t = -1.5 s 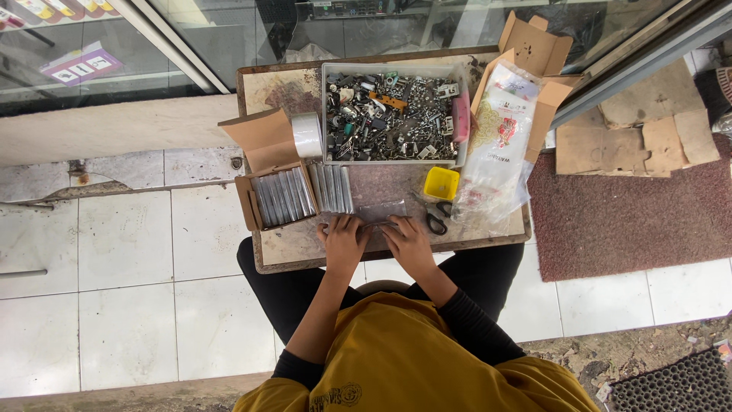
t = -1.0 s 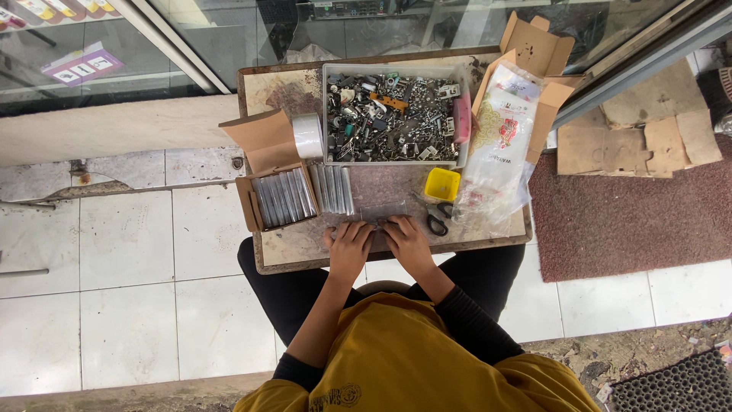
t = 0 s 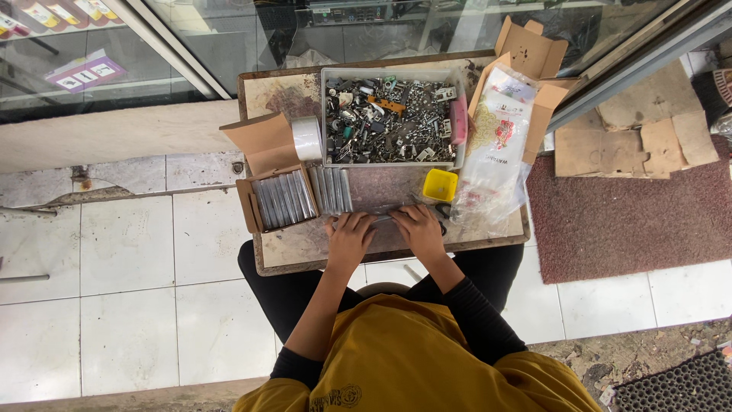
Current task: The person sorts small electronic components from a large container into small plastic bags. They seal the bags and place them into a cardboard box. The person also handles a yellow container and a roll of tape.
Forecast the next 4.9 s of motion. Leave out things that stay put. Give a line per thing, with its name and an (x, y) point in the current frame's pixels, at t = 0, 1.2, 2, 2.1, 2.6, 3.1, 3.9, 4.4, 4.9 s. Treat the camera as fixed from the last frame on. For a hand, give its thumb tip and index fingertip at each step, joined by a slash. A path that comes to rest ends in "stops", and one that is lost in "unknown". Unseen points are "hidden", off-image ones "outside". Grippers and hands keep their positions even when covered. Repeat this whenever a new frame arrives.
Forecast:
black-handled scissors: (441, 214) (441, 214) (441, 214) (441, 214) (441, 214) (434, 216) (424, 209) (429, 216) (429, 216)
left hand: (375, 226)/(374, 220) (373, 222)/(369, 221) (375, 222)/(377, 212) (374, 226)/(376, 218) (369, 223)/(374, 220) (365, 208)/(364, 212) (337, 200)/(330, 182) (325, 223)/(329, 209) (332, 197)/(319, 181)
right hand: (394, 218)/(393, 214) (388, 220)/(388, 214) (388, 218)/(388, 222) (389, 217)/(389, 221) (394, 216)/(395, 224) (437, 225)/(434, 211) (414, 206)/(413, 198) (317, 133)/(315, 135) (335, 139)/(337, 149)

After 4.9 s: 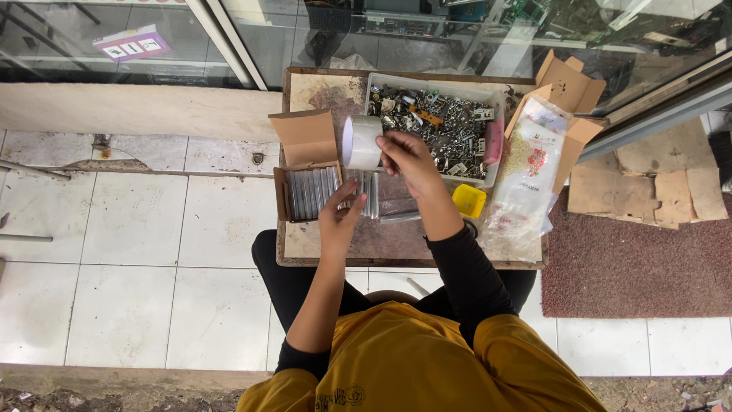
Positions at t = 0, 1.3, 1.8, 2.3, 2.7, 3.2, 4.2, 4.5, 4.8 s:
roll of clear tape: (363, 143) (347, 142) (353, 134) (348, 139) stops
black-handled scissors: (471, 228) (471, 228) (471, 228) (471, 228) (471, 228) (461, 230) (420, 218) (397, 197) (380, 196)
left hand: (367, 195)/(354, 179) (361, 194)/(364, 197) (357, 190)/(361, 188) (360, 192)/(360, 186) (349, 196)/(348, 193) stops
right hand: (380, 139)/(379, 149) (356, 159)/(356, 157) (365, 148)/(362, 146) (357, 149)/(358, 146) (380, 170)/(377, 165) (462, 244)/(473, 232) (418, 231)/(407, 219) (392, 208)/(380, 200) (380, 206)/(372, 199)

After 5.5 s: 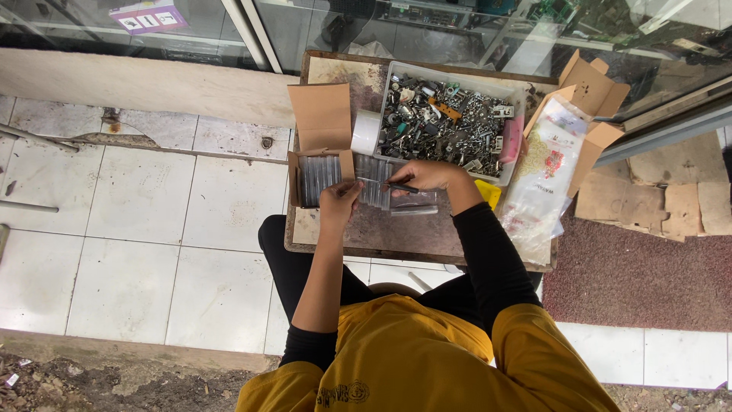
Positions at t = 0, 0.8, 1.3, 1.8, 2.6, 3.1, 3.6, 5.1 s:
small clear plastic packet: (413, 207) (413, 207) (413, 207) (413, 207) (416, 210) (415, 213) (418, 213) (436, 219)
black-handled scissors: (395, 185) (445, 211) (474, 223) stops
left hand: (361, 184)/(360, 185) (356, 205)/(362, 202) (401, 243)/(410, 234) (414, 242)/(420, 233) (404, 218)/(410, 210) (401, 217)/(403, 201) (407, 211)/(404, 215) (419, 227)/(421, 225)
right hand: (393, 197)/(382, 187) (443, 222)/(442, 200) (419, 235)/(421, 226) (427, 239)/(428, 238) (434, 201)/(433, 184) (427, 215)/(427, 199) (425, 223)/(423, 211) (443, 221)/(462, 193)

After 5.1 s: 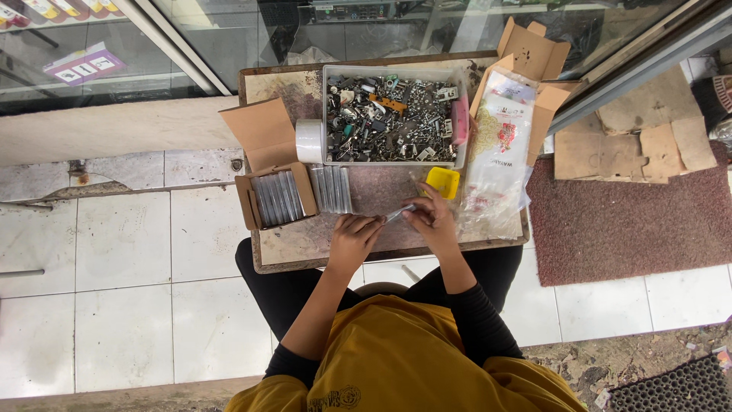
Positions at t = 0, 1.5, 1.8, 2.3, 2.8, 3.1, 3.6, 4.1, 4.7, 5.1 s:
small clear plastic packet: (396, 214) (381, 211) (381, 211) (381, 210) (378, 211) (371, 214) (360, 201) (365, 206) (362, 194) (353, 187)
left hand: (382, 224)/(383, 222) (375, 224)/(373, 223) (372, 223)/(375, 219) (371, 221)/(373, 220) (377, 225)/(370, 218) (371, 219)/(369, 219) (351, 213)/(354, 204) (369, 218)/(362, 210) (361, 213)/(357, 201) (341, 219)/(342, 205)
right hand: (404, 214)/(418, 183) (386, 218)/(389, 218) (387, 219)/(388, 217) (383, 218)/(384, 217) (385, 217)/(386, 216) (384, 220)/(384, 216) (358, 216)/(358, 212) (365, 218)/(366, 215) (366, 210)/(369, 194) (356, 200)/(360, 183)

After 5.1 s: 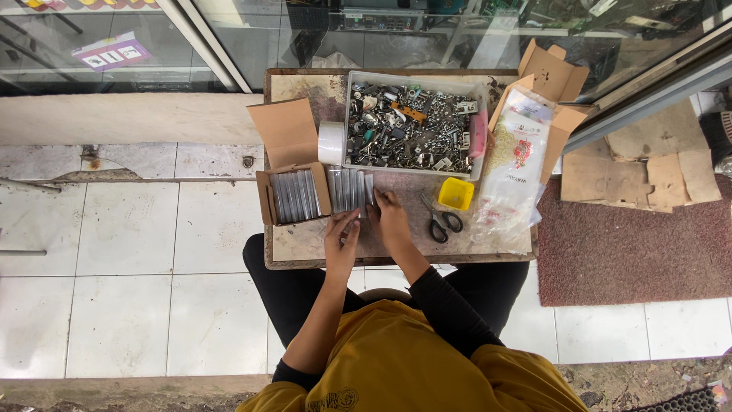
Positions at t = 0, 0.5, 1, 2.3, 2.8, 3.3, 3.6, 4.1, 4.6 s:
small yellow container: (456, 193) (456, 193) (456, 193) (456, 193) (456, 193) (456, 193) (454, 196) (399, 189) (399, 189)
left hand: (356, 221)/(357, 207) (362, 231)/(362, 217) (369, 233)/(354, 206) (362, 231)/(355, 207) (363, 231)/(357, 208) (331, 183)/(334, 176) (360, 203)/(363, 195) (384, 226)/(383, 202) (374, 236)/(374, 215)
right hand: (370, 204)/(374, 188) (367, 200)/(370, 182) (365, 204)/(366, 184) (599, 319)/(546, 360) (619, 352)/(561, 374) (504, 207)/(486, 226) (455, 212)/(455, 208) (428, 177)/(426, 168) (438, 127)/(447, 114)

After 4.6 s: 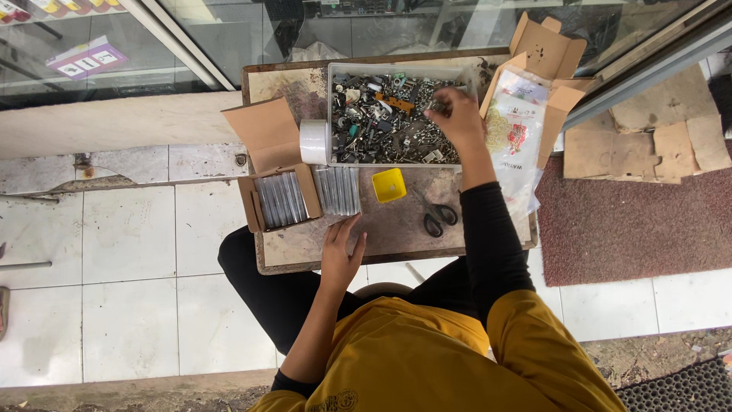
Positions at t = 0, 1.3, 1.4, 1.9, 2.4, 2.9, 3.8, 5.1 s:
left hand: (363, 236)/(361, 215) (358, 239)/(362, 225) (358, 239)/(362, 226) (360, 245)/(365, 232) (353, 246)/(357, 233) (353, 249)/(357, 237) (373, 197)/(373, 183) (390, 124)/(393, 121)
right hand: (425, 116)/(433, 103) (439, 140)/(436, 137) (438, 148)/(436, 145) (403, 139)/(400, 132) (423, 136)/(419, 132) (400, 143)/(398, 120) (418, 137)/(416, 121) (404, 131)/(401, 121)

